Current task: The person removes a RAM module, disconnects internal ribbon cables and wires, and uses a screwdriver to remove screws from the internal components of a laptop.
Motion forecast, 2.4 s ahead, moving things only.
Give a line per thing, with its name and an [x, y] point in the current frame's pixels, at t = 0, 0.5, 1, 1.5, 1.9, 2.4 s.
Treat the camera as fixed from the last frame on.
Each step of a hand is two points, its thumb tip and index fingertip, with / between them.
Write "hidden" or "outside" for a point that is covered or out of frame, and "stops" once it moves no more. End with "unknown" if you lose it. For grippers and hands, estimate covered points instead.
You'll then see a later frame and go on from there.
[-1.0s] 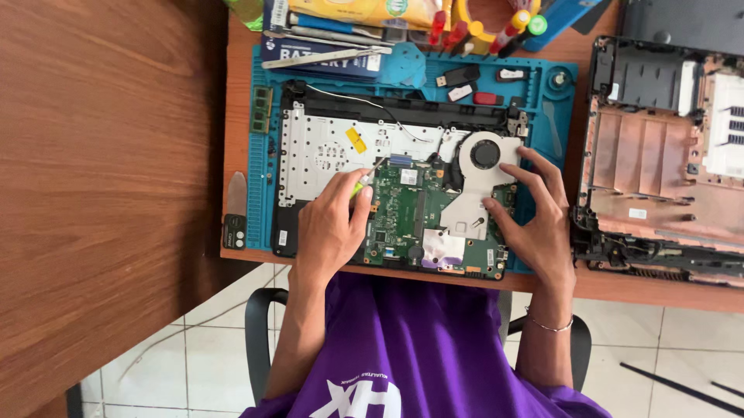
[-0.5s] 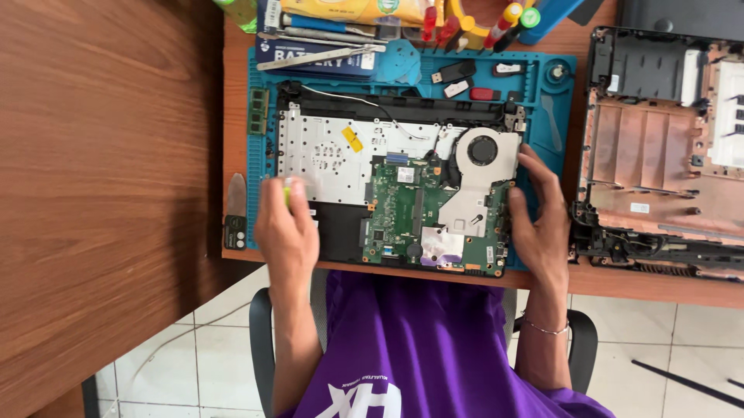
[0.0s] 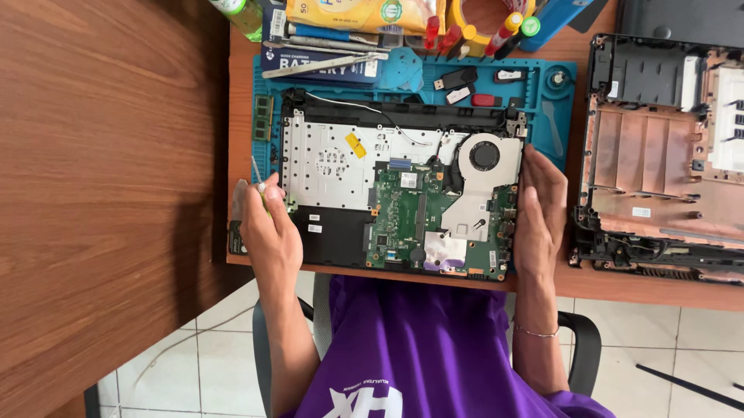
small screwdriver with yellow-green handle: [262, 188] [246, 185] [245, 177] [254, 174] [264, 177] [334, 190]
left hand: [270, 187]/[278, 182] [254, 182]/[271, 178] [253, 176]/[271, 175] [263, 172]/[275, 169] [276, 177]/[282, 173] [344, 189]/[349, 197]
right hand: [530, 186]/[537, 155] [537, 195]/[542, 155] [536, 192]/[544, 152] [531, 189]/[540, 150] [521, 208]/[545, 160] [504, 218]/[529, 179]

